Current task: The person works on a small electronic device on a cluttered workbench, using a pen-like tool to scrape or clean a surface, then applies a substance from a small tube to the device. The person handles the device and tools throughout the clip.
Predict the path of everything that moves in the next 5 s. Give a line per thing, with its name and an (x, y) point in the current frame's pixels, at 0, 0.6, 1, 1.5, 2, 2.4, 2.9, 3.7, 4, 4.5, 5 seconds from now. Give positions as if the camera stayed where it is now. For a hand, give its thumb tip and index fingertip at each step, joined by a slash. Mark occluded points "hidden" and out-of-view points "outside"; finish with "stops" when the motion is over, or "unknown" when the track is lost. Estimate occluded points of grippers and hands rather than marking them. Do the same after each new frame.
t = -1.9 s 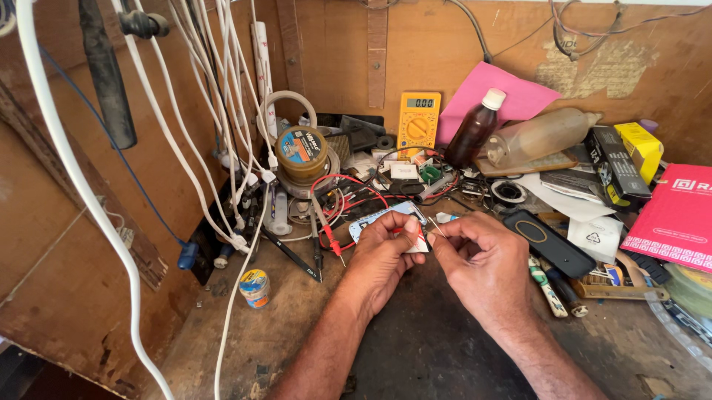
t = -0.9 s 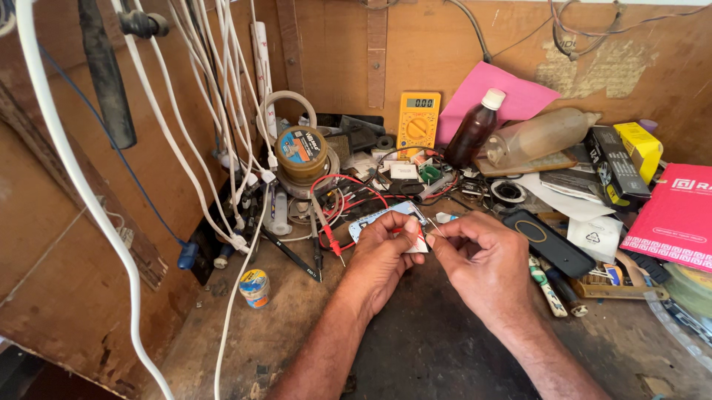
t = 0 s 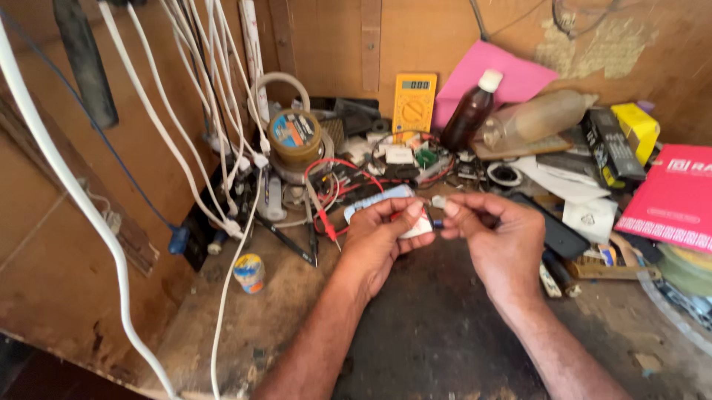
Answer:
small metal razor blade: (439, 202) (442, 201) (435, 205) (427, 208) (425, 209) (427, 216) (425, 218) (424, 210) stops
right hand: (451, 204)/(450, 197) (442, 208)/(442, 199) (441, 215)/(440, 208) (432, 221)/(430, 211) (433, 222)/(430, 211) (436, 229)/(435, 222) (438, 227)/(434, 219) (433, 223)/(429, 212) stops

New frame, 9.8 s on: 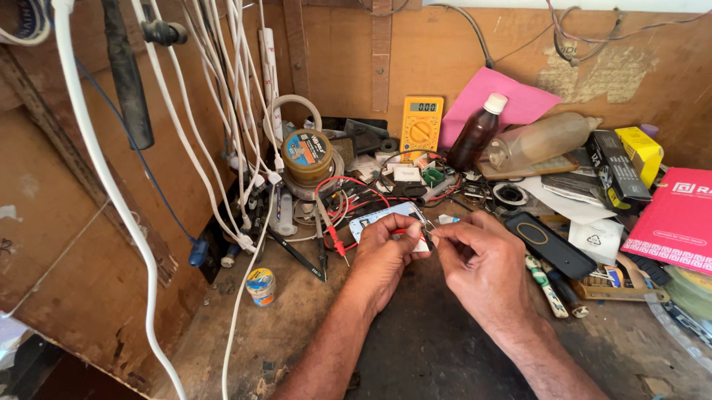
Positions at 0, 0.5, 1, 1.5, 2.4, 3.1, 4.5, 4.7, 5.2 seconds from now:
small metal razor blade: (431, 228) (429, 226) (464, 254) (518, 266) hidden hidden hidden hidden (511, 265)
white and green toothbrush: (543, 281) (543, 281) (543, 281) (536, 273) (527, 260) (510, 240) (481, 219) (473, 229) (439, 246)
left hand: (418, 227)/(418, 225) (418, 226)/(420, 225) (419, 219)/(422, 225) (422, 219)/(426, 226) (419, 214)/(423, 234) (416, 210)/(413, 236) (398, 203)/(403, 231) (405, 209)/(415, 223) (416, 220)/(416, 223)
right hand: (438, 242)/(435, 232) (438, 243)/(435, 232) (464, 268)/(476, 257) (527, 270)/(545, 267) (547, 271)/(553, 275) (509, 236)/(491, 237) (477, 235)/(474, 213) (477, 244)/(464, 237) (432, 248)/(433, 220)

